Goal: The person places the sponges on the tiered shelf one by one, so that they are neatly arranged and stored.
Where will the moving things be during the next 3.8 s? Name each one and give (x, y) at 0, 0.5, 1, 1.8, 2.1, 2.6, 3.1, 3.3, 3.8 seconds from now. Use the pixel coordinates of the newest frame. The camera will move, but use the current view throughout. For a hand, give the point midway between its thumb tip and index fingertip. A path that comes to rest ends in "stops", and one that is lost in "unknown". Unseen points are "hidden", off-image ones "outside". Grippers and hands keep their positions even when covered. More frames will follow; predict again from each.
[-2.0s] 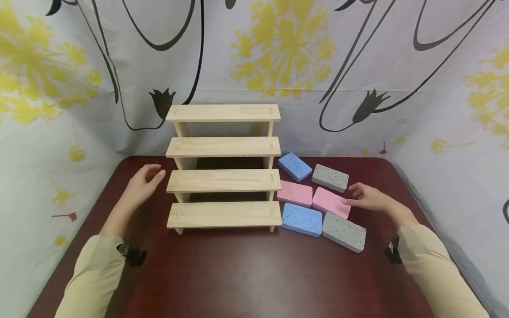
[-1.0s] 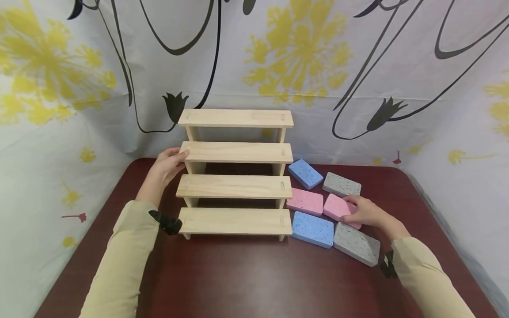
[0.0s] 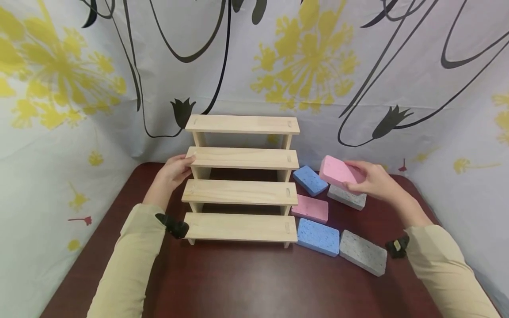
pink sponge: (342, 174) (313, 150) (271, 132) (224, 116) (217, 120) stops
right hand: (350, 173) (321, 148) (278, 130) (231, 115) (223, 118) (233, 115) (278, 134) (296, 142) (316, 188)

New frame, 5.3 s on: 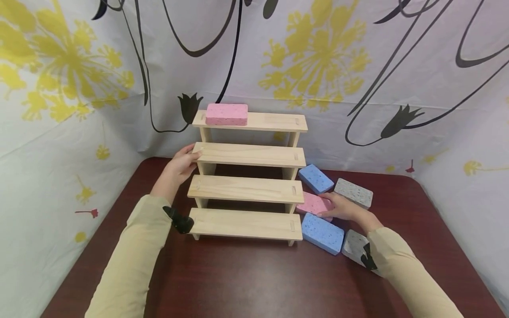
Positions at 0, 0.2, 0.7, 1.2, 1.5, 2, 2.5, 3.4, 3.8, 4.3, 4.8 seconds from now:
pink sponge: (315, 206) (315, 205) (316, 204) (321, 200) (326, 197) (331, 180) (335, 162) (313, 125) (295, 111) (277, 113) (273, 118)
right hand: (322, 205) (322, 205) (323, 204) (329, 201) (335, 196) (342, 180) (347, 162) (327, 127) (306, 112) (287, 113) (283, 116)

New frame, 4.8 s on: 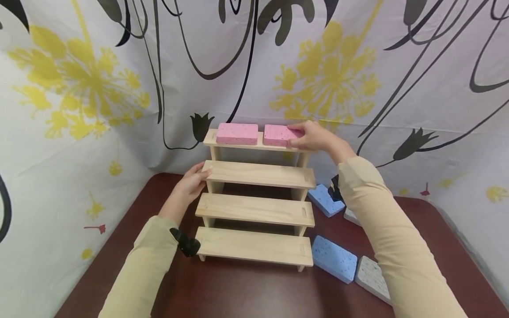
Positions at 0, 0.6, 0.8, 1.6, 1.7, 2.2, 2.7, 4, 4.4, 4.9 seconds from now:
blue sponge: (334, 259) (334, 259) (334, 259) (334, 259) (334, 259) (334, 259) (333, 258) (351, 213) (355, 200) (337, 184)
right hand: (293, 134) (306, 138) (318, 147) (335, 203) (335, 212) (334, 247) (333, 254) (356, 209) (360, 197) (345, 183)

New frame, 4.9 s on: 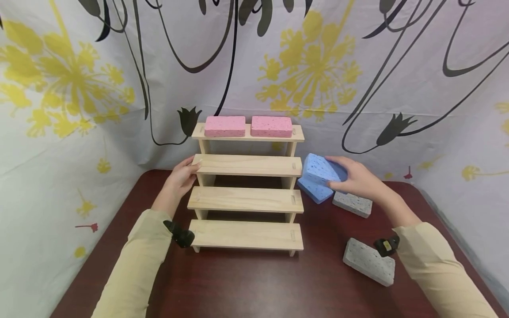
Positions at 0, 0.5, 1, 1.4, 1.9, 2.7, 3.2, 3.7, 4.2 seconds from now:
blue sponge: (323, 171) (292, 163) (268, 159) (248, 158) (228, 159) stops
right hand: (331, 170) (299, 161) (273, 156) (255, 155) (233, 156) (233, 160) (263, 163) (302, 173) (332, 212)

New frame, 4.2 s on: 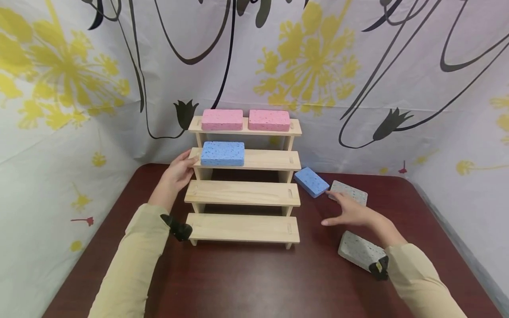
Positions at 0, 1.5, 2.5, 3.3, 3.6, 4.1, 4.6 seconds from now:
gray sponge: (362, 253) (336, 223) (331, 194) (303, 163) (284, 156) (267, 156) (268, 156)
right hand: (329, 207) (340, 223) (339, 194) (312, 163) (294, 157) (274, 156) (283, 157)

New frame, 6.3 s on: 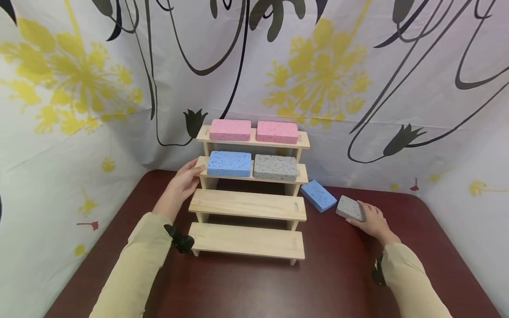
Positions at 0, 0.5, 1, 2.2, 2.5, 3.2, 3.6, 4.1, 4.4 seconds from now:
gray sponge: (353, 210) (353, 214) (355, 214) (317, 207) (298, 206) (249, 200) (229, 198) (227, 201) (227, 202)
right hand: (358, 211) (359, 216) (360, 215) (320, 209) (302, 206) (256, 197) (234, 197) (231, 200) (247, 201)

